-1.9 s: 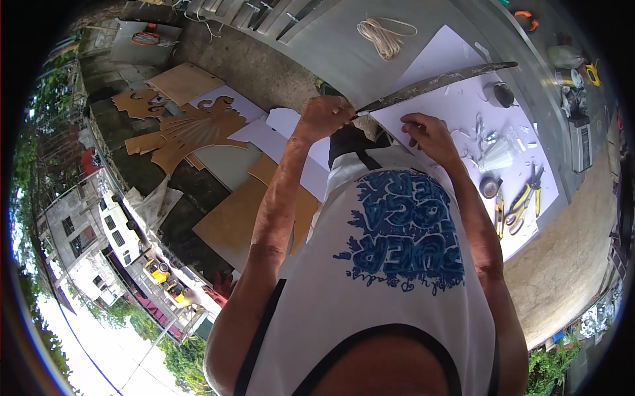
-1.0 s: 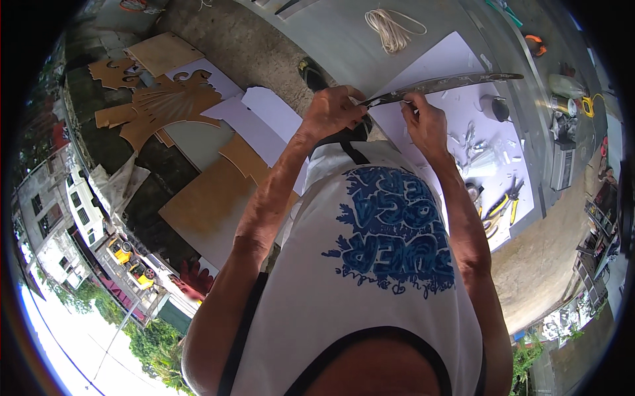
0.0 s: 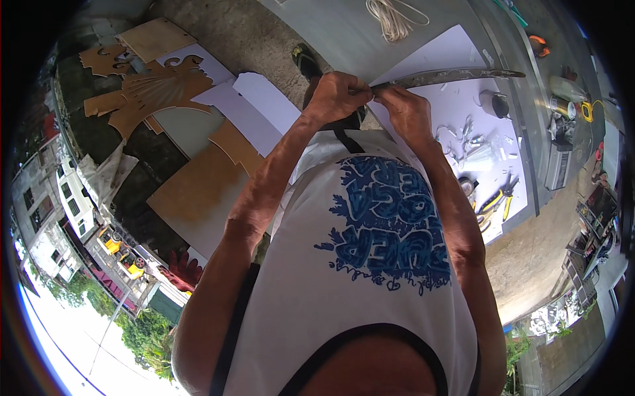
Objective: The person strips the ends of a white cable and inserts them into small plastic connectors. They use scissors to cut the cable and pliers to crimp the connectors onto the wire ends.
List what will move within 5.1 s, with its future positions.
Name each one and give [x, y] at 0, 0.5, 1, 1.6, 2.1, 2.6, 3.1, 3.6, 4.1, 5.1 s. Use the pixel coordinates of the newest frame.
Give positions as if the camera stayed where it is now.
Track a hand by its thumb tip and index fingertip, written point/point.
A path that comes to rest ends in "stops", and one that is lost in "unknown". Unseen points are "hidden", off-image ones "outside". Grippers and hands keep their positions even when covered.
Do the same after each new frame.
short white wire: hidden hidden hidden hidden hidden hidden [311, 80] [311, 74] [293, 84] [287, 88]
left hand: [369, 96]/[368, 92] [361, 90]/[352, 90] [359, 97]/[344, 97] [363, 102]/[357, 99] [361, 97]/[356, 96] [357, 96]/[353, 91] [359, 96]/[356, 92] [361, 94]/[357, 90] [350, 105]/[351, 92] [340, 117]/[350, 105]
right hand: [382, 98]/[378, 94] [417, 113]/[414, 108] [398, 108]/[396, 107] [378, 93]/[373, 99] [375, 96]/[369, 101] [377, 105]/[373, 110] [393, 100]/[390, 90] [383, 94]/[380, 92] [382, 96]/[380, 94] [388, 103]/[380, 92]

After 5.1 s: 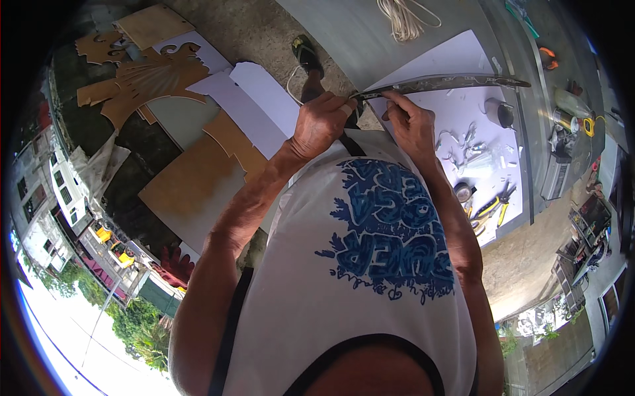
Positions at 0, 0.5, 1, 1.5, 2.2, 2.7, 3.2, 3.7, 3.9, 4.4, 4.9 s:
short white wire: [289, 83] [287, 85] [286, 84] [294, 88] [286, 100] [283, 92] [282, 97] [281, 100] [283, 99] [292, 87] [290, 91]
right hand: [392, 105]/[385, 92] [390, 106]/[380, 93] [388, 106]/[374, 93] [381, 104]/[373, 96] [378, 103]/[376, 99] [378, 102]/[372, 97] [380, 103]/[370, 97] stops

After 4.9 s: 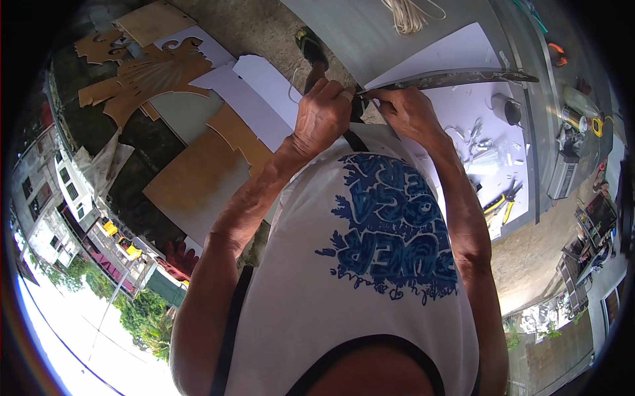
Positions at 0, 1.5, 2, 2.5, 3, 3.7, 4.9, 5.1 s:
short white wire: [291, 87] [308, 77] [309, 77] [311, 75] [311, 75] [307, 74] stops
left hand: [349, 101]/[351, 93] [353, 108]/[352, 108] [355, 105]/[353, 104] [356, 104]/[352, 105] [355, 102]/[352, 102] [351, 108]/[352, 102] [359, 111]/[354, 104] [360, 109]/[356, 102]
right hand: [383, 102]/[370, 95] [397, 120]/[381, 100] [386, 108]/[368, 95] [384, 108]/[369, 99] [388, 110]/[369, 102] [380, 111]/[375, 105] [390, 111]/[378, 94] [388, 111]/[376, 96]

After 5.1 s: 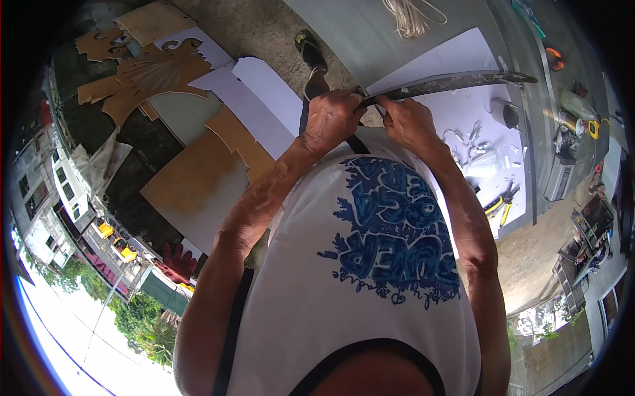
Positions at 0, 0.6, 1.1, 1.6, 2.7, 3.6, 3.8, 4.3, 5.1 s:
long dark metal strip with worn patches: [449, 81] [463, 82] [474, 87] [469, 86] [460, 80] [454, 81] [463, 85] [454, 60] hidden
short white wire: [308, 80] hidden hidden hidden [308, 93] [307, 108] [315, 88] [325, 107] [240, 81]
left hand: [362, 112]/[357, 105] [362, 109]/[361, 98] [367, 97]/[363, 89] [355, 102]/[357, 89] [368, 112]/[366, 103] [327, 116]/[329, 98] [348, 115]/[356, 89] [354, 80]/[359, 77] [288, 5]/outside
right hand: [388, 114]/[377, 99] [388, 111]/[381, 98] [409, 105]/[401, 107] [407, 106]/[402, 99] [387, 110]/[385, 104] [446, 83]/[446, 90] [447, 79]/[447, 86] [440, 63]/[440, 63] outside

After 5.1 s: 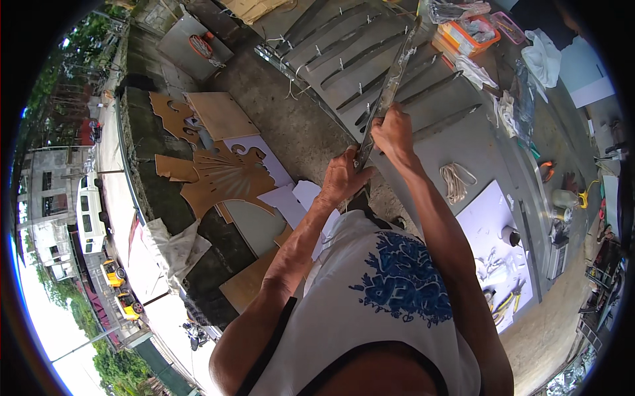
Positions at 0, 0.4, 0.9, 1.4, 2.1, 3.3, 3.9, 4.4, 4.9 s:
long dark metal strip with worn patches: [394, 79] [330, 64] [348, 48] [360, 46] [357, 49] [360, 41] stops
long dark metal strip with white clips: [362, 56] [362, 56] [362, 56] [362, 56] [362, 56] [362, 56] [380, 62] [489, 206] [499, 222]
short white wire: [325, 220] [292, 203] [285, 71] [301, 84] [301, 94] stops
left hand: [372, 171]/[359, 147] [328, 132]/[323, 131] [324, 86]/[319, 82] [344, 87]/[338, 79] [342, 85]/[335, 78] [357, 92]/[348, 82] [333, 115]/[323, 115] [433, 239]/[420, 238] [460, 249]/[451, 248]
right hand: [382, 117]/[388, 116] [349, 109]/[357, 105] [398, 174]/[397, 165] [425, 201]/[423, 194] [426, 206]/[422, 199] [429, 228]/[425, 222] [466, 245]/[446, 238] [472, 278]/[474, 268] [475, 260]/[477, 250]

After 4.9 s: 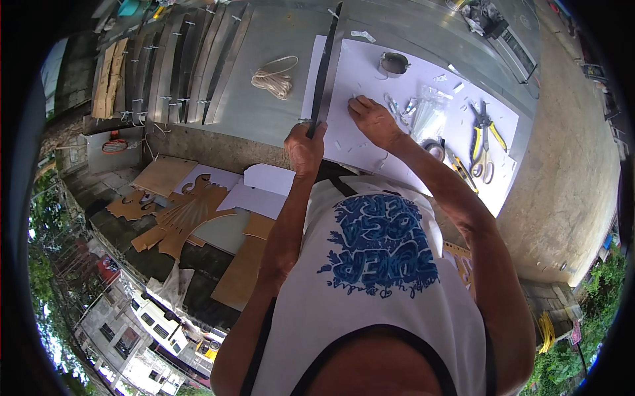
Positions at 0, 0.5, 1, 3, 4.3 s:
long dark metal strip with white clips: [325, 69] [346, 65] [347, 79] stops
short white wire: [382, 160] [382, 160] [382, 160] [377, 126] [394, 122]
left hand: [324, 126]/[315, 132] [341, 120]/[330, 118] [328, 132]/[328, 124] [377, 112]/[380, 105] [407, 139]/[406, 137]
right hand: [363, 119]/[354, 109] [436, 121]/[431, 111] [395, 145]/[388, 142] [393, 162]/[391, 154] [414, 129]/[415, 109]

